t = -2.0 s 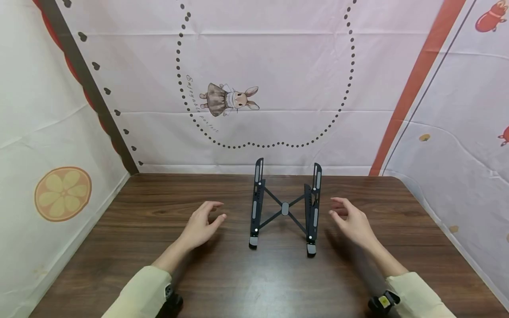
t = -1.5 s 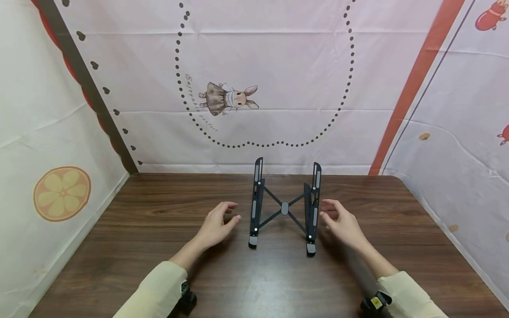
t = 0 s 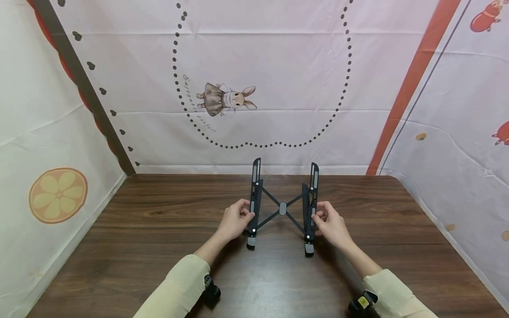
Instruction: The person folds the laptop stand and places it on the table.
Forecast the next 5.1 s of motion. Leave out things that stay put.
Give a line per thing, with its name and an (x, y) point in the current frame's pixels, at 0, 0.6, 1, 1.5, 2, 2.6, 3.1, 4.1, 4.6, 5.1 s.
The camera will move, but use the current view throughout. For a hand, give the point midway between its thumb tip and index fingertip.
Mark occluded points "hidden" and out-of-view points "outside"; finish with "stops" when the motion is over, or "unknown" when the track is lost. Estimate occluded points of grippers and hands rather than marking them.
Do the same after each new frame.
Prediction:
black folding laptop stand: (283, 208) (277, 207) (269, 206) (264, 204) (262, 203) (262, 202) (261, 201) (260, 198) stops
left hand: (250, 211) (243, 211) (236, 211) (229, 210) (228, 209) (229, 208) (230, 209) (235, 209) (240, 210) (242, 210)
right hand: (311, 212) (304, 209) (296, 207) (290, 204) (289, 203) (288, 203) (286, 203) (279, 202) (272, 203) (270, 204)

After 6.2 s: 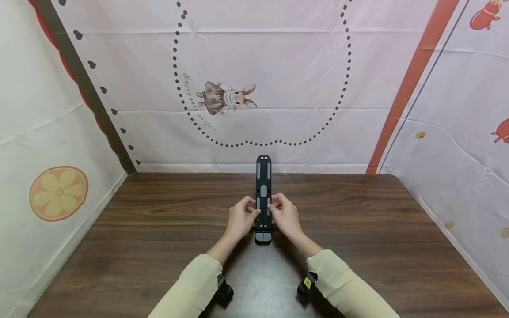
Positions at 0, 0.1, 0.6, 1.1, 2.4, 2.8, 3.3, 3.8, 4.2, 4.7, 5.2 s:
left hand: (255, 208) (255, 209) (255, 208) (255, 213) (258, 229) (251, 229) (240, 228) (236, 224) (234, 222) (231, 218) (229, 215)
right hand: (266, 202) (266, 202) (266, 203) (267, 204) (267, 204) (265, 205) (262, 207) (264, 207) (278, 194) (288, 177) (286, 175)

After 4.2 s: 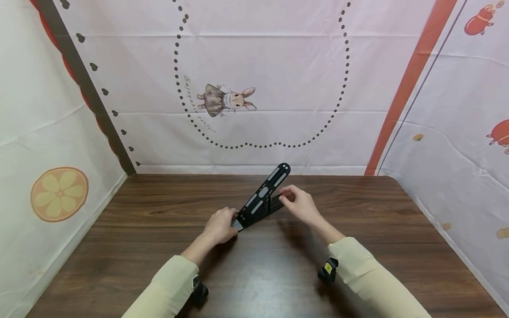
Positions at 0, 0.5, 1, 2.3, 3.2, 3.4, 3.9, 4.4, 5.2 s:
left hand: (233, 223) (230, 219) (228, 216) (225, 208) (240, 200) stops
right hand: (277, 195) (287, 178) (285, 176) (286, 179) (285, 180) (285, 179) (288, 199) (290, 211) (289, 223)

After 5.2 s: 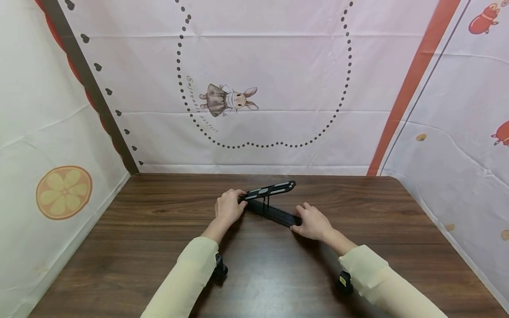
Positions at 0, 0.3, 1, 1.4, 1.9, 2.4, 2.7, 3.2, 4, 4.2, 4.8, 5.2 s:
black folding laptop stand: (266, 195) (266, 197) (263, 202) (263, 202) (265, 202) (268, 204) (269, 204) (264, 205) stops
left hand: (243, 197) (243, 197) (243, 198) (244, 198) (249, 196) (255, 193) (258, 192) (255, 192) (252, 200) (254, 203) stops
right hand: (290, 223) (287, 229) (275, 237) (278, 238) (279, 240) (279, 243) (278, 241) (266, 243) (272, 215) (270, 210) stops

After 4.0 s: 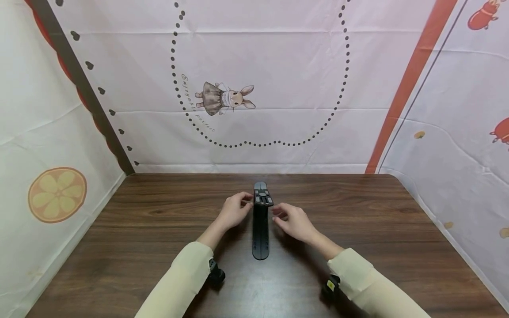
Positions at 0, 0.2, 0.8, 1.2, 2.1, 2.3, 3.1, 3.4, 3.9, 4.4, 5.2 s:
black folding laptop stand: (262, 205) (261, 206) (262, 205) (261, 206) (262, 204) (261, 204) (261, 206) (261, 206) (261, 209) (262, 214) (261, 219)
left hand: (250, 200) (251, 203) (255, 205) (255, 205) (255, 201) (253, 200) (252, 195) (252, 195) (252, 202) (252, 210) (250, 216)
right hand: (270, 215) (268, 210) (264, 209) (266, 208) (266, 204) (265, 201) (265, 195) (266, 197) (264, 202) (264, 209) (265, 214)

